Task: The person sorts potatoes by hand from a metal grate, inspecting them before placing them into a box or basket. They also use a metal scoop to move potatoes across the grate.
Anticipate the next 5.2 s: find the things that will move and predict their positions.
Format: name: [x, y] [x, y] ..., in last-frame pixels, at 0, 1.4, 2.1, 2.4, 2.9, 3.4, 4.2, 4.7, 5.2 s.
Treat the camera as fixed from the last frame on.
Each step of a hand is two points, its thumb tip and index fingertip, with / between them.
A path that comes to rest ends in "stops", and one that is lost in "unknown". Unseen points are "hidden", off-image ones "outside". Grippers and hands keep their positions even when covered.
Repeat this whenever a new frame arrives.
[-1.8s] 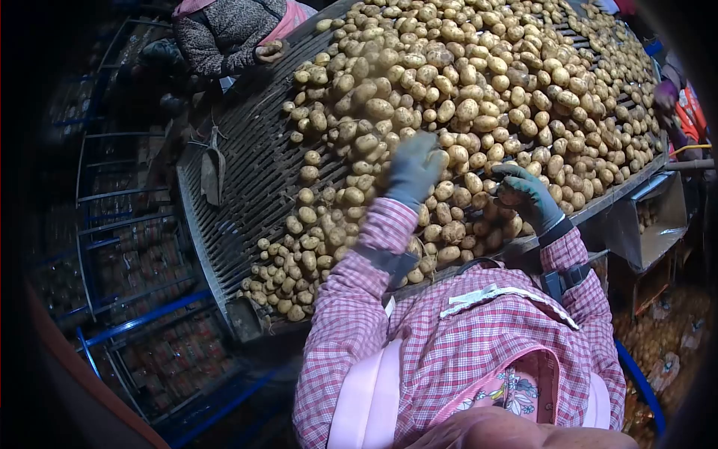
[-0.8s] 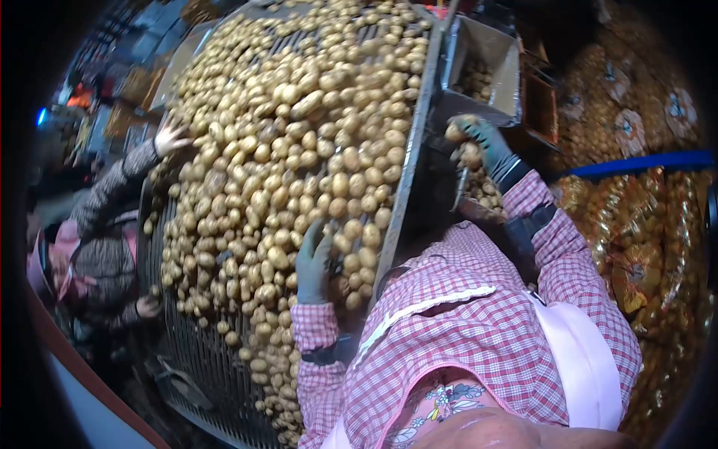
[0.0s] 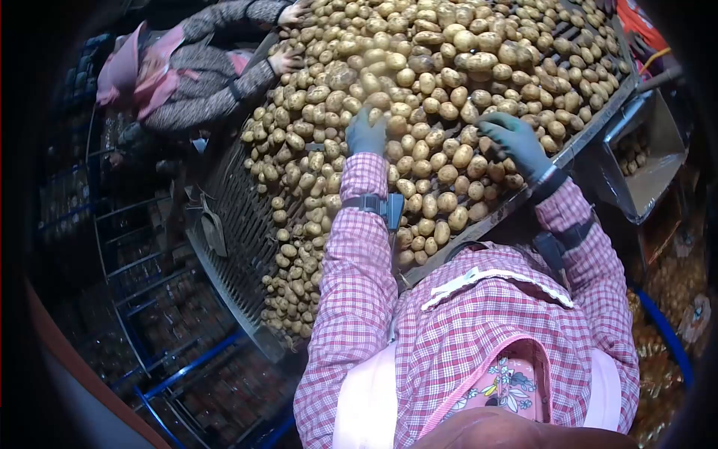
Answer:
metal scoop: [269, 343] [269, 343] [269, 343] [269, 343] [269, 343] [269, 343] [268, 345] [251, 306] [251, 330]
dry stalk with plastic scrap: hidden hidden [286, 175] [230, 238] hidden hidden hidden hidden hidden
left hand: [385, 118]/[371, 111] [299, 156]/[297, 155] [280, 169]/[275, 159] [239, 254]/[236, 242] [242, 276]/[242, 280] [277, 225]/[273, 218] [271, 337]/[277, 331] [293, 336]/[290, 333] [275, 348]/[273, 349]
right hand: [485, 124]/[479, 123] [432, 153]/[427, 152] [427, 164]/[423, 164] [393, 185]/[389, 186] [395, 202]/[391, 199] [352, 247]/[352, 243] [339, 304]/[342, 301] [280, 344]/[282, 339] [270, 359]/[276, 360]

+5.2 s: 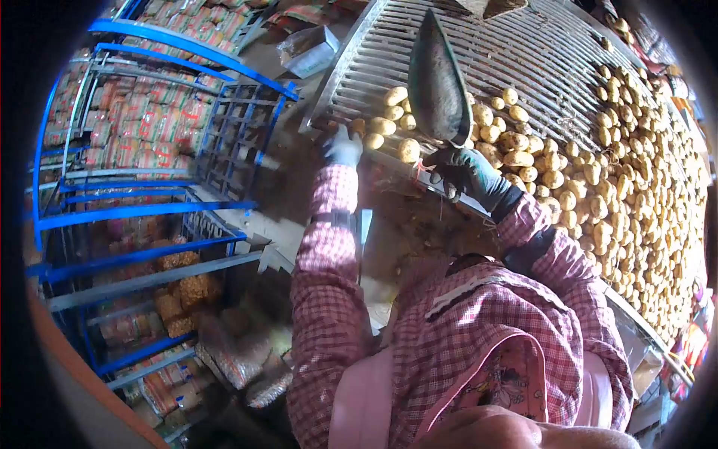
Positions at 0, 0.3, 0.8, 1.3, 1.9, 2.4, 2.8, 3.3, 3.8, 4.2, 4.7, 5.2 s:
metal scoop: [438, 85] [461, 93] [394, 98] [509, 119] [626, 152] [692, 209] [697, 208] [572, 157] [535, 196] [553, 189] [525, 174] [525, 165]
left hand: [358, 130]/[342, 127] [356, 112]/[352, 103] [385, 89]/[389, 88] [512, 100]/[517, 116] [636, 148]/[628, 146] [702, 209]/[695, 201] [704, 205]/[698, 196] [519, 152]/[504, 140] [515, 176]/[500, 153] [531, 181]/[536, 181] [498, 192]/[496, 171] [526, 184]/[518, 157]
right hand: [444, 155]/[432, 164] [434, 155]/[423, 163] [397, 162]/[411, 172] [516, 178]/[514, 186] [622, 209]/[617, 215] [675, 241]/[675, 242] [683, 246]/[679, 245] [592, 243]/[586, 234] [585, 224]/[573, 236] [601, 210]/[594, 215] [608, 190]/[604, 178] [603, 183]/[600, 174]

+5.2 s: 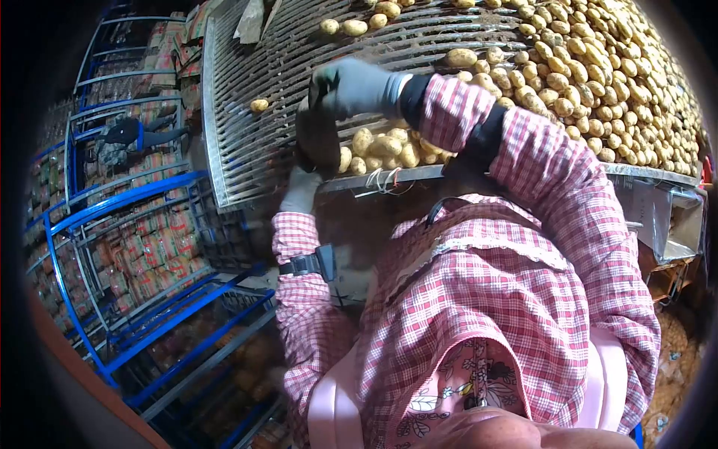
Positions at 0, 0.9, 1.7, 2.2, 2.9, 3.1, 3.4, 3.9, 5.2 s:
metal scoop: [317, 137] [491, 36] [442, 122] outside [321, 63] [331, 67] [334, 55] [280, 56] outside
left hand: [332, 148]/[319, 131] [518, 64]/[495, 27] [500, 111]/[463, 85] [545, 19]/[533, 11] [346, 67]/[383, 71] [363, 75]/[382, 79] [359, 64]/[382, 67] [319, 64]/[319, 66] [417, 16]/[416, 29]
right hand: [319, 109]/[314, 105] outside [508, 67]/[501, 63] [608, 19]/[603, 5] [385, 108]/[365, 97] [380, 117]/[366, 107] [394, 108]/[375, 88] [513, 91]/[501, 79] [575, 112]/[563, 107]

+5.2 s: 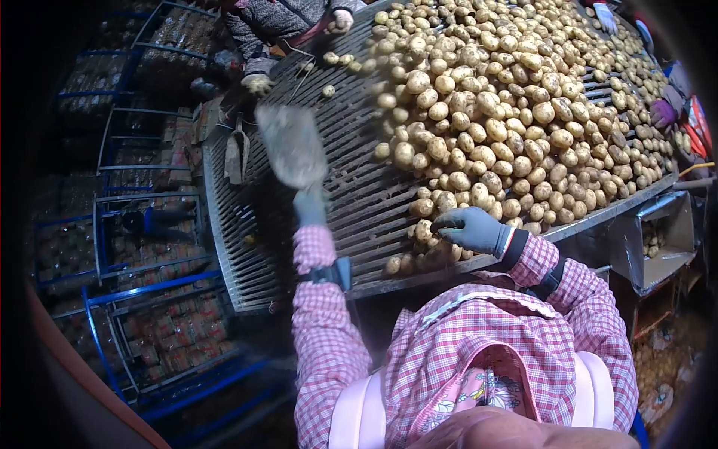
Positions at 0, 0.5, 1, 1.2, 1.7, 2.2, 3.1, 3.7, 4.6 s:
metal scoop: [292, 145] [289, 249] [284, 254] stops
handful of potatoes: hidden hidden hidden [446, 86] [551, 163] [499, 112] [665, 229] hidden hidden
left hand: [319, 179]/[324, 187] [296, 278]/[307, 282] [296, 273]/[294, 265] [355, 222]/[355, 210] [437, 101]/[430, 86] [432, 137]/[428, 123] [405, 147]/[408, 138] [411, 116]/[401, 106] [505, 142]/[505, 133]
right hand: [442, 233]/[436, 228] [450, 178]/[451, 173] [437, 92]/[433, 79] [445, 91]/[447, 91] [551, 144]/[541, 143] [502, 104]/[491, 84] [672, 222]/[667, 211] [556, 172]/[548, 168] [531, 151]/[518, 151]

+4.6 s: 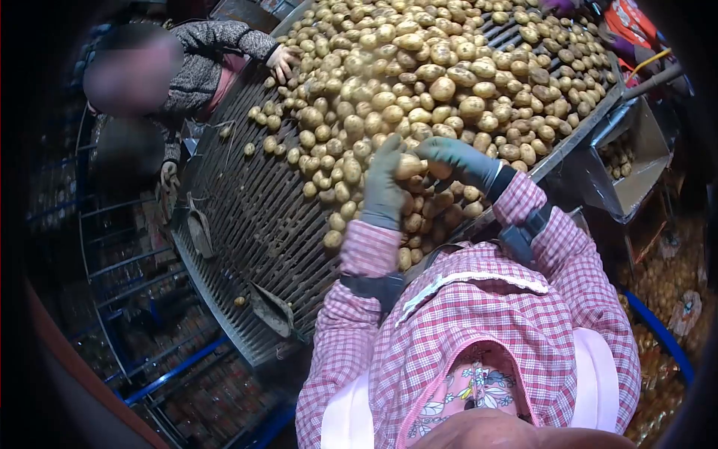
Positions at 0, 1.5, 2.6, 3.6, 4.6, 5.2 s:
handful of potatoes: [439, 168] [465, 96] [664, 231] hidden hidden hidden
potato: hidden hidden hidden hidden [395, 97] [433, 90]
left hand: [393, 152]/[397, 137] [389, 125]/[407, 123] [470, 126]/[483, 133] [437, 91]/[434, 83] [381, 82]/[398, 81] [402, 71]/[425, 70]
right hand: [427, 146]/[417, 149] [466, 84]/[459, 89] [669, 223]/[670, 217] [460, 67]/[457, 51] [419, 42]/[418, 39] [475, 80]/[461, 94]

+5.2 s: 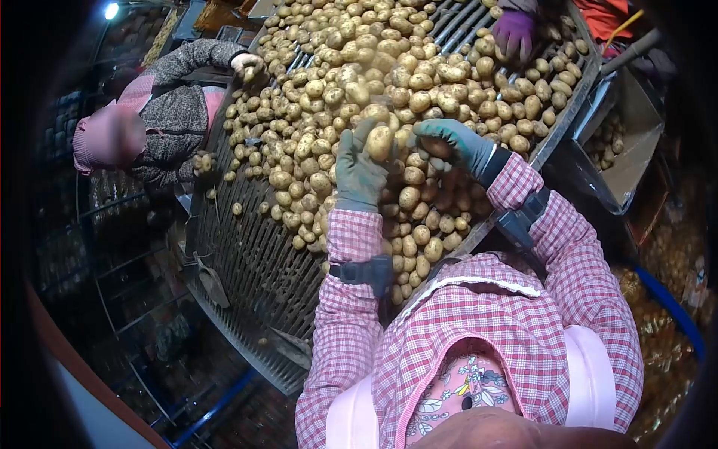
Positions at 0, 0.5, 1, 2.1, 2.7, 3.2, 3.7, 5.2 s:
handful of potatoes: [435, 146] [594, 142] hidden hidden hidden hidden hidden hidden
handful of potatoes: hidden hidden hidden [419, 223] [428, 191] [433, 207] [412, 211] [417, 224]
potato: hidden hidden hidden hidden hidden [272, 183] [341, 188] hidden
left hand: [341, 133]/[367, 120] [317, 178]/[322, 165] [387, 118]/[381, 99] [332, 170]/[323, 161] [342, 215]/[334, 199] [286, 181]/[270, 178] [338, 205]/[337, 165] [373, 221]/[355, 190]
right hand: [420, 120]/[409, 138] [606, 122]/[599, 112] [501, 109]/[494, 103] [401, 216]/[390, 208] [413, 164]/[399, 169] [416, 185]/[403, 191] [391, 191]/[377, 187] [402, 215]/[394, 203]

